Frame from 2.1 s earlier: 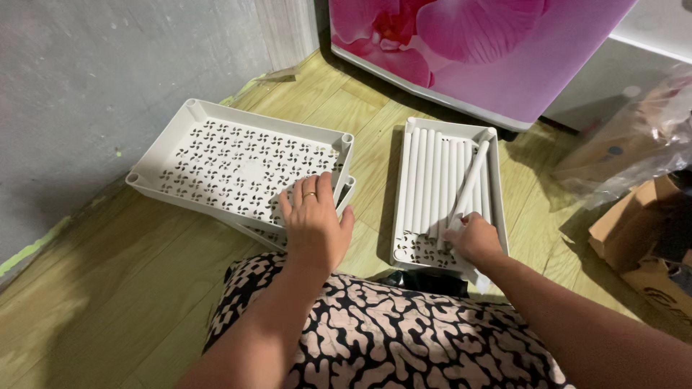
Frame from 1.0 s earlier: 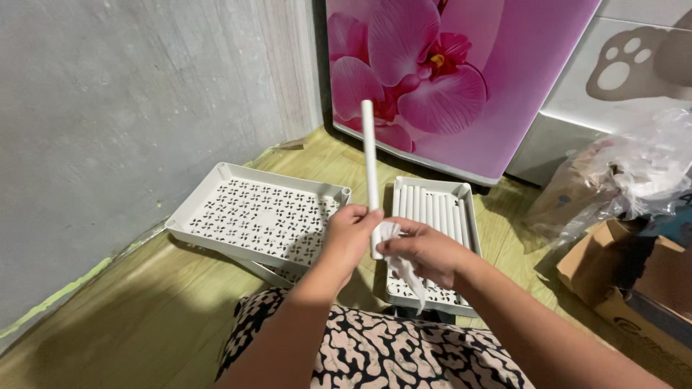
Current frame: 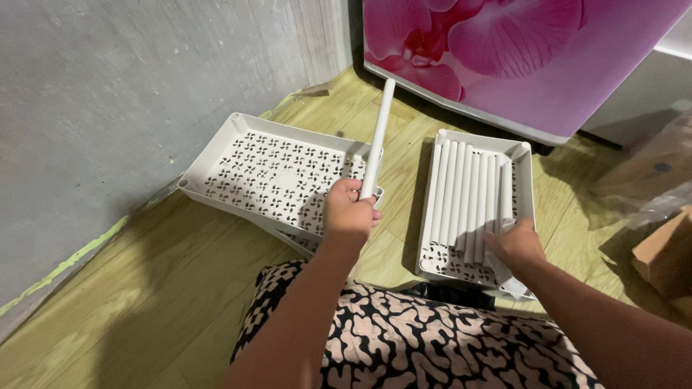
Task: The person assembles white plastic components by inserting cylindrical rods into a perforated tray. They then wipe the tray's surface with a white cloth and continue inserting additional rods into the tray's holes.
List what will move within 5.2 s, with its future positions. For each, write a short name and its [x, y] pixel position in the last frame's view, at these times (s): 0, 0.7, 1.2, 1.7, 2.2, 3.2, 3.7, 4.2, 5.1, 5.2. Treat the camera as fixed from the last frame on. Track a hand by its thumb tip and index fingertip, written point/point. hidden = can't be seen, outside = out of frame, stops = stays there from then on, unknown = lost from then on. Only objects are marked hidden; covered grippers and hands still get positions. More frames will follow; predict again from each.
white wiping cloth: [506, 276] [494, 284] [499, 287] [433, 229] [455, 222] [436, 240] [502, 267] [478, 245] [409, 194] [404, 191]
single white plastic rod: [377, 146] [401, 158] [401, 176] [318, 134] hidden hidden hidden hidden hidden hidden
bunch of white plastic rods: [489, 203] [478, 208] [485, 215] [374, 122] [300, 185] [306, 172] [301, 180] [283, 183] stops
bunch of white plastic rods: [451, 194] [451, 194] [451, 194] [451, 194] [451, 194] [451, 194] [467, 213] [457, 204] [372, 146] [354, 161]
left hand: [372, 197]/[364, 186] [389, 208]/[386, 195] [398, 220]/[392, 198] [418, 147]/[416, 156] [325, 171]/[326, 173] [325, 167]/[302, 171] [331, 181]/[294, 158] [370, 186]/[354, 152] [397, 146]/[395, 146] [372, 152]/[374, 151]
right hand: [485, 233]/[512, 234] [456, 245]/[464, 254] [471, 237]/[471, 245] [395, 206]/[399, 178] [450, 204]/[444, 202] [469, 238]/[423, 234] [498, 240]/[504, 230] [470, 264]/[497, 229] [396, 227]/[390, 177] [388, 211]/[381, 178]

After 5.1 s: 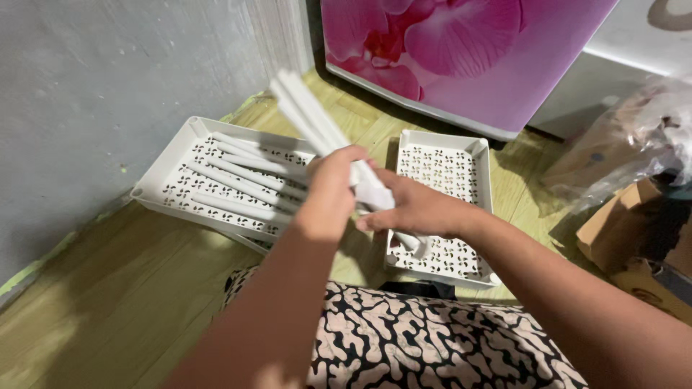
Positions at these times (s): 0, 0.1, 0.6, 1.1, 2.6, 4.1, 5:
white wiping cloth: [374, 192] [369, 189] [485, 235] [493, 246] outside hidden hidden
bunch of white plastic rods: [333, 146] [315, 161] [267, 191] [279, 177] hidden hidden hidden
left hand: [361, 146]/[359, 146] [338, 152]/[340, 152] [275, 167]/[276, 173] [271, 150]/[262, 161] [354, 92]/[355, 100] unknown
right hand: [363, 225]/[355, 176] [353, 210]/[346, 178] [472, 226]/[488, 210] [495, 246]/[493, 240] unknown

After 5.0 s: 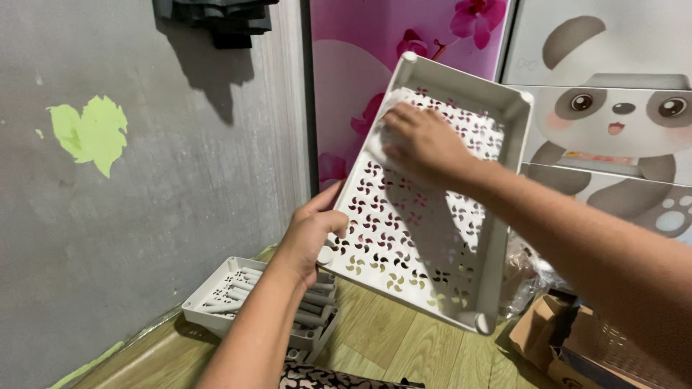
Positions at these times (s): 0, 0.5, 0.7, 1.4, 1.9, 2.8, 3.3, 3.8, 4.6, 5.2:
white perforated plastic tray: [426, 192] [413, 190] [424, 202] [434, 208] [416, 177] [379, 175] [377, 173] [399, 187] [424, 224] [402, 205]
white wiping cloth: [384, 135] [371, 157] [386, 133] [400, 176] [368, 167] [347, 208] [338, 217] [390, 140] [399, 144] [356, 174]
left hand: [343, 229]/[352, 182] [334, 229]/[346, 185] [339, 233]/[350, 186] [350, 235]/[364, 189] [335, 225]/[346, 177] [314, 223]/[323, 184] [312, 228]/[319, 185] [319, 233]/[332, 184] [329, 250]/[353, 213] [316, 247]/[332, 201]
right hand: [387, 149]/[383, 123] [370, 188]/[363, 159] [384, 149]/[385, 120] [397, 162]/[396, 145] [353, 219]/[355, 174] [350, 240]/[338, 190] [346, 259]/[330, 209] [379, 157]/[398, 116] [375, 170]/[388, 137] [353, 189]/[349, 152]

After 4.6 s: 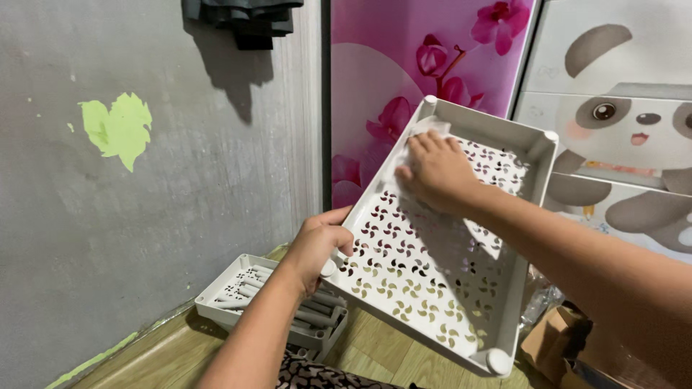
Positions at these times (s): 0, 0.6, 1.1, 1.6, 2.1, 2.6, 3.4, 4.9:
white perforated plastic tray: [443, 227] [421, 207] [412, 179] [413, 143] [413, 137] [419, 138] [392, 109] [387, 118]
white wiping cloth: [419, 146] [376, 174] [350, 203] [339, 224] [339, 219] [332, 219] [323, 217] [338, 238]
left hand: [346, 248]/[371, 212] [333, 245]/[351, 200] [342, 196]/[354, 191] [334, 170]/[342, 160] [332, 166]/[342, 157] [342, 164]/[347, 153] [316, 163]/[321, 157] [334, 174]/[334, 167]
right hand: [395, 170]/[409, 139] [371, 189]/[370, 151] [353, 213]/[352, 202] [351, 226]/[331, 209] [353, 233]/[341, 227] [331, 228]/[320, 220] [323, 246]/[324, 239] [338, 245]/[338, 239]

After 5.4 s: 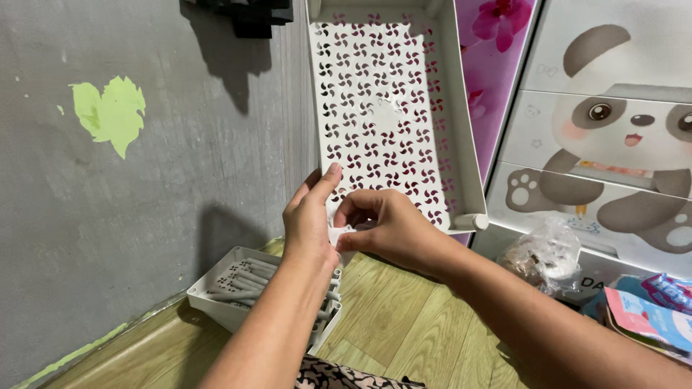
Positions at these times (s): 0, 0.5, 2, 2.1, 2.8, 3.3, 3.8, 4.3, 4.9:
white perforated plastic tray: [390, 115] [386, 113] [383, 112] [387, 113] [408, 114] [391, 112] [393, 119] [406, 123] [401, 116]
white wiping cloth: [339, 234] [358, 220] [345, 242] [343, 244] [355, 246] [343, 243] [391, 246] [394, 253] [377, 254]
left hand: [334, 168]/[336, 165] [337, 164]/[332, 158] [333, 158]/[334, 154] [334, 163]/[334, 157] [346, 165]/[348, 158] [332, 171]/[334, 163] [327, 153]/[316, 140] [346, 159]/[324, 145] [339, 157]/[331, 146]
right hand: [343, 244]/[344, 233] [365, 229]/[364, 224] [360, 265]/[344, 230] [359, 272]/[339, 232] [368, 266]/[347, 231] [362, 269]/[337, 237] [404, 257]/[387, 236] [404, 264]/[387, 243] [382, 275]/[366, 232]

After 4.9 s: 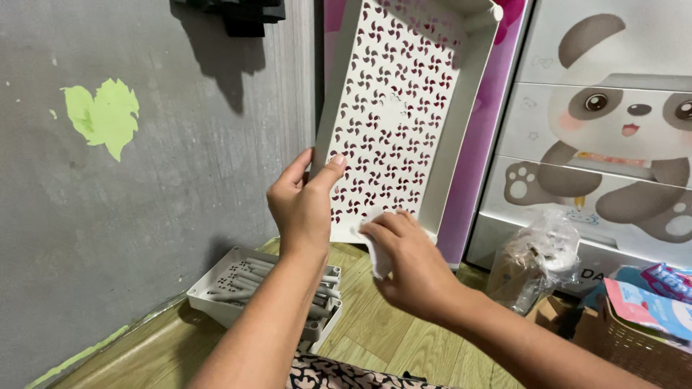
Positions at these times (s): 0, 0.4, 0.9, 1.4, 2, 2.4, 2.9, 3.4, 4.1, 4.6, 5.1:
white perforated plastic tray: [398, 112] [400, 111] [411, 105] [397, 101] [381, 149] [382, 151] [380, 138] [419, 152] [419, 156] [409, 152] [419, 162]
white wiping cloth: [377, 253] [380, 249] [410, 225] [374, 225] [360, 229] [375, 220] [388, 214] [370, 234] [382, 238] [431, 220] [361, 246]
left hand: [336, 157]/[327, 145] [340, 159]/[332, 146] [349, 131]/[327, 117] [371, 177]/[357, 164] [317, 193]/[322, 193] [294, 184]/[303, 193] [286, 186]/[301, 186] [328, 179]/[335, 187] [329, 190]/[338, 198] [308, 190]/[321, 192] [320, 194]/[332, 203]
right hand: [382, 274]/[365, 231] [383, 275]/[367, 233] [428, 235]/[400, 223] [357, 233]/[362, 206] [363, 259]/[348, 227] [391, 228]/[374, 208] [393, 225]/[383, 200] [362, 273]/[370, 211] [396, 256]/[380, 225] [432, 243]/[421, 209] [376, 275]/[359, 243]

